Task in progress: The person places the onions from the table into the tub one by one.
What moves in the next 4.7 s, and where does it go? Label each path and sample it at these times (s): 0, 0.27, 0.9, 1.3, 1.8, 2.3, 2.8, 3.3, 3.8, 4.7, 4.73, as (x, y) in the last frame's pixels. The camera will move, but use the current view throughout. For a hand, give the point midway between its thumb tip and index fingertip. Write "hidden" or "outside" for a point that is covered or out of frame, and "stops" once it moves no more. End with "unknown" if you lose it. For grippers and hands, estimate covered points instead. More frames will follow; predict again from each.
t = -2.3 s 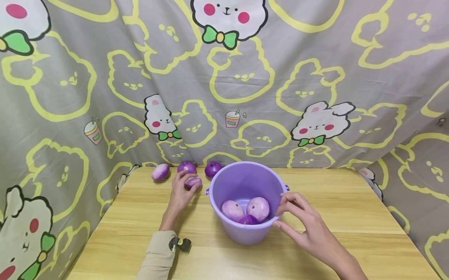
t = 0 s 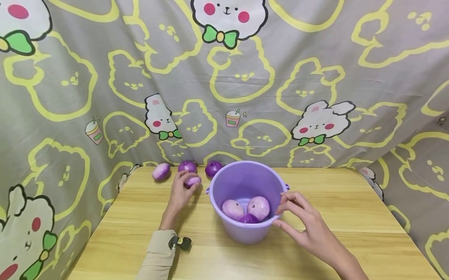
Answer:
pale purple onion: (192, 180) (190, 180) (189, 180) (188, 178) (186, 176) (185, 175) (185, 173) stops
left hand: (197, 181) (196, 181) (194, 180) (193, 179) (192, 178) (191, 177) (191, 175) (190, 174) stops

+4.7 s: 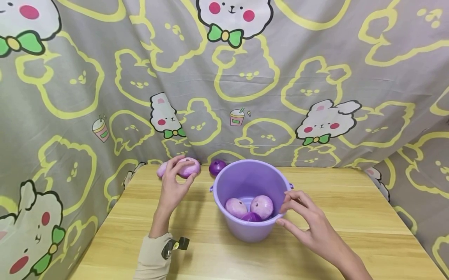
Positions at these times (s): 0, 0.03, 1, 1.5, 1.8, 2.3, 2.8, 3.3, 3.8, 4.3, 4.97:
pale purple onion: (188, 168) (188, 168) (188, 166) (188, 166) (189, 165) (190, 165) (191, 165) (195, 166) (196, 166) (197, 167) (199, 168)
left hand: (194, 170) (194, 170) (194, 169) (195, 169) (196, 169) (195, 170) (197, 170) (200, 171) (201, 173) (203, 174) (205, 176)

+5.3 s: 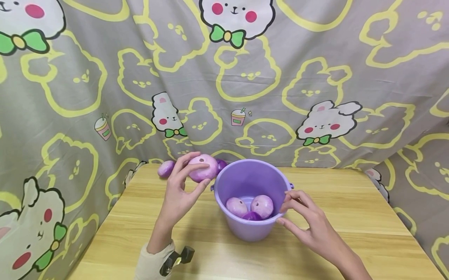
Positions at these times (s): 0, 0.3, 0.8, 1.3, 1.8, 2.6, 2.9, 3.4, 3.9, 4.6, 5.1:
pale purple onion: (203, 168) (205, 169) (208, 171) (210, 172) (214, 174) (218, 175) (220, 176) (222, 176) (226, 178) (230, 179) (232, 180)
left hand: (208, 175) (209, 176) (212, 177) (216, 179) (220, 181) (224, 182) (226, 183) (228, 184) (231, 185) (235, 187) (237, 188)

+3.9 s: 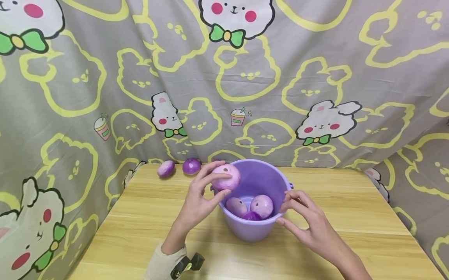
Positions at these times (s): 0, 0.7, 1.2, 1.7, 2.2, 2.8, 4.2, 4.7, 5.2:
pale purple onion: (225, 178) (229, 179) (232, 180) (234, 180) (263, 208) stops
left hand: (231, 185) (235, 187) (237, 188) (239, 187) (240, 188) (232, 183) (210, 169) stops

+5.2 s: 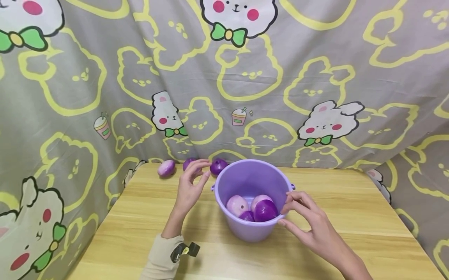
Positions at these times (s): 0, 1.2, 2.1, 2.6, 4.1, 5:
left hand: (209, 169) (214, 167) (216, 166) (218, 167) (222, 168) (222, 171)

